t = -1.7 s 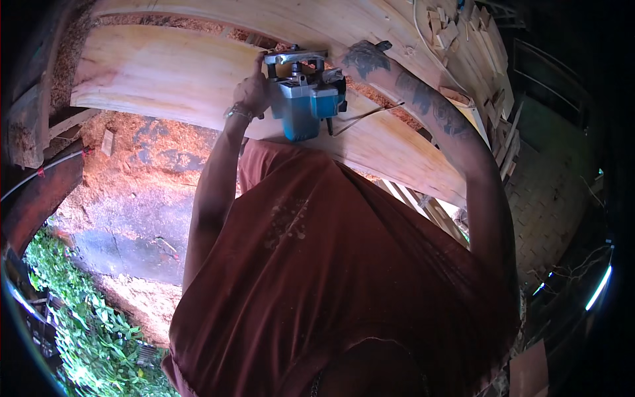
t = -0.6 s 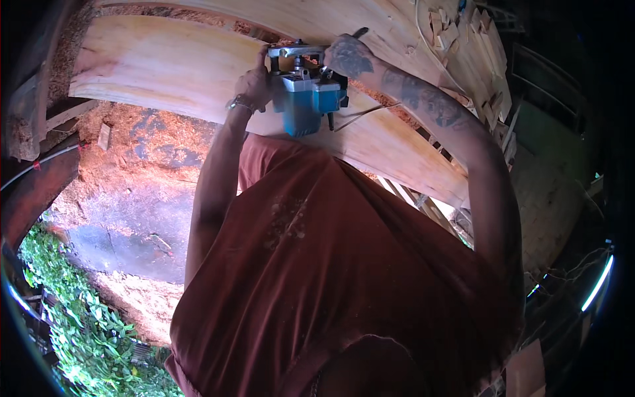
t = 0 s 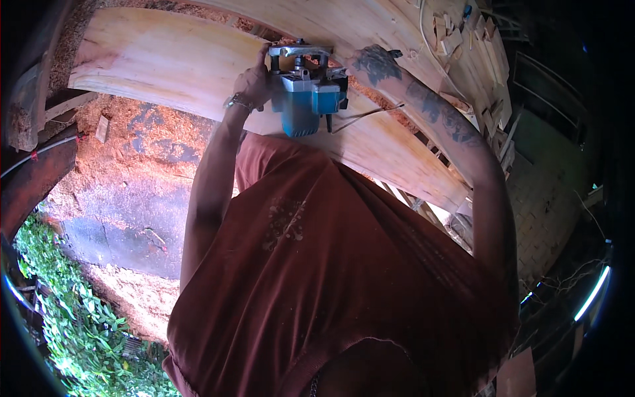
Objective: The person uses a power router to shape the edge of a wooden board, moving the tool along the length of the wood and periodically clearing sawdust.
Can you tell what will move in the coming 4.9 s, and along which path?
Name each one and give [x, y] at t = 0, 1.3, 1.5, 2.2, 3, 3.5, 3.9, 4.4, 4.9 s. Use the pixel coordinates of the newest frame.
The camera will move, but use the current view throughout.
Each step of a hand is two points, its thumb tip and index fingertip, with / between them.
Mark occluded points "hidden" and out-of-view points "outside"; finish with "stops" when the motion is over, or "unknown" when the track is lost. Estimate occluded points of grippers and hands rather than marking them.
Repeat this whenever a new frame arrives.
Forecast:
blue power router: [303, 89] [303, 90] [301, 90] [302, 89] [300, 91] [297, 89] [285, 93] [281, 89] [244, 177]
black adjustable wrench: [385, 55] [368, 54] [362, 53] [374, 57] [355, 49] [395, 53] [400, 60] [391, 61] [391, 61]
left hand: [273, 76]/[265, 45] [271, 76]/[269, 44] [271, 79]/[267, 44] [270, 71]/[265, 42] [270, 74]/[264, 45] [268, 73]/[253, 41] [248, 100]/[241, 70] [242, 73]/[243, 80] [253, 186]/[256, 151]
right hand: [351, 70]/[352, 67] [336, 71]/[341, 70] [335, 71]/[338, 71] [340, 75]/[340, 70] [326, 77]/[327, 76] [356, 49]/[351, 43] [381, 57]/[385, 43] [318, 63]/[310, 69] [282, 136]/[261, 127]

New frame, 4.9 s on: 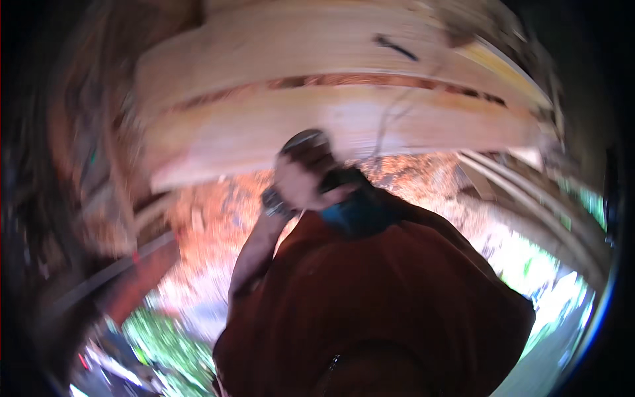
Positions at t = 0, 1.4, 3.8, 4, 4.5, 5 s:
blue power router: [339, 189] [226, 251] [167, 205] stops
left hand: [346, 185]/[337, 159] [202, 249]/[199, 245] [137, 162]/[144, 154] [138, 165]/[146, 158] [137, 167]/[145, 159] [136, 172]/[140, 167]
right hand: [354, 148]/[336, 150] [249, 252]/[241, 236] [161, 227]/[164, 213] [160, 225]/[161, 212] [159, 227]/[162, 213] [177, 225]/[177, 209]

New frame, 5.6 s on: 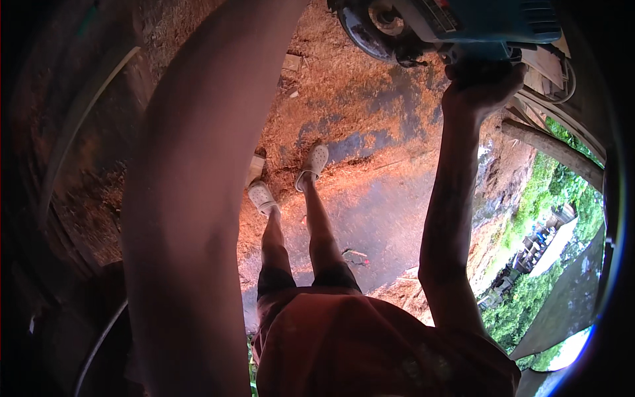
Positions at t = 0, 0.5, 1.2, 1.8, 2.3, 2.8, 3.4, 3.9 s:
blue power router: [451, 28] [460, 30] [457, 34] [459, 23] [395, 10] outside [553, 159] [581, 170]
left hand: outside outside outside outside outside outside [541, 144]/[534, 139] [570, 161]/[567, 160]
right hand: [523, 72]/[488, 40] [528, 69]/[493, 58] [527, 65]/[496, 45] [520, 60]/[490, 48] [481, 50]/[463, 36] [522, 40]/[494, 35] [573, 167]/[572, 163] [591, 182]/[593, 186]

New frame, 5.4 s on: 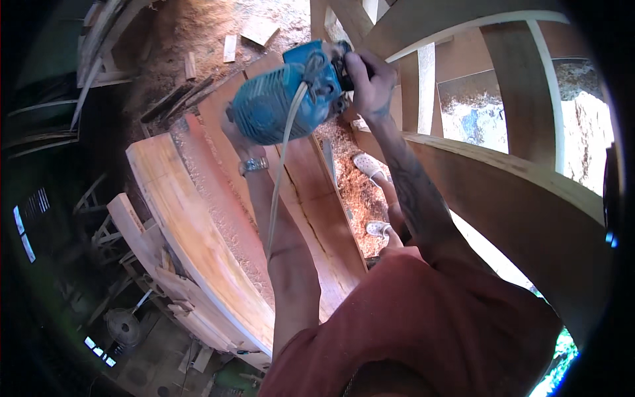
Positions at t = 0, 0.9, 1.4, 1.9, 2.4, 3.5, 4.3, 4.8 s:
blue power router: [290, 97] [258, 53] [250, 47] [240, 45] [241, 40] [271, 62] [321, 167] [344, 260]
left hand: [237, 102]/[244, 103] [205, 50]/[204, 58] [196, 48]/[193, 54] [198, 52]/[192, 58] [193, 55]/[197, 56] [216, 75]/[224, 79] [266, 170]/[271, 172] [310, 249]/[303, 246]
right hand: [348, 55]/[353, 66] outside outside outside outside [318, 22]/[318, 36] [379, 143]/[366, 131] [394, 259]/[388, 244]

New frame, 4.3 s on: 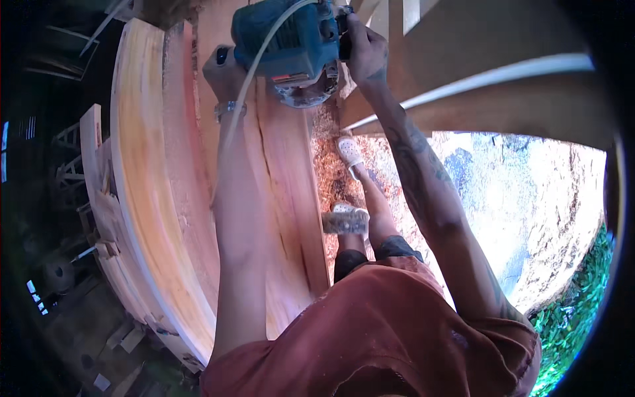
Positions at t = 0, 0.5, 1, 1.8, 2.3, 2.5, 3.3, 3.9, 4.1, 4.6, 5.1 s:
blue power router: [290, 50] [291, 171] [314, 274] [330, 345] [333, 378] [334, 385] outside outside outside outside outside
left hand: [234, 46]/[238, 53] [249, 149]/[245, 152] [300, 250]/[292, 246] [300, 339]/[297, 332] [317, 371]/[313, 366] [314, 380]/[311, 375] outside/[319, 393] outside outside outside outside
right hand: [352, 16]/[344, 27] [362, 161]/[356, 155] [365, 273]/[364, 262] [369, 350]/[368, 341] [358, 381]/[361, 374] [357, 388]/[360, 382] outside outside outside outside outside

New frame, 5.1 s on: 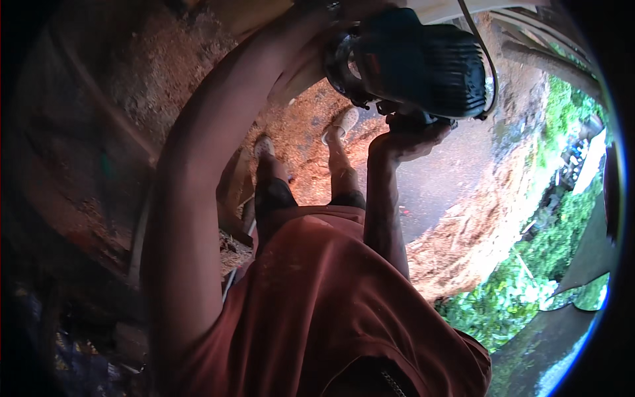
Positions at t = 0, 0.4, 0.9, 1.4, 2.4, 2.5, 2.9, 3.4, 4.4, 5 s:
blue power router: [407, 67] [385, 89] [365, 106] [352, 117] [427, 77] [434, 73] [462, 54] [489, 33] [509, 7] [518, 2]
left hand: [405, 1]/outside [374, 10]/[364, 11] [360, 21]/[354, 18] [348, 26]/[339, 23] [421, 2]/[413, 4] [430, 0]/[424, 1] outside outside outside outside
right hand: [448, 123]/[429, 103] [426, 143]/[414, 116] [405, 166]/[396, 133] [391, 180]/[384, 141] [463, 132]/[461, 108] [470, 128]/[467, 105] [495, 110]/[490, 93] [514, 79]/[495, 65] [535, 45]/[523, 43] [542, 37]/[532, 34]

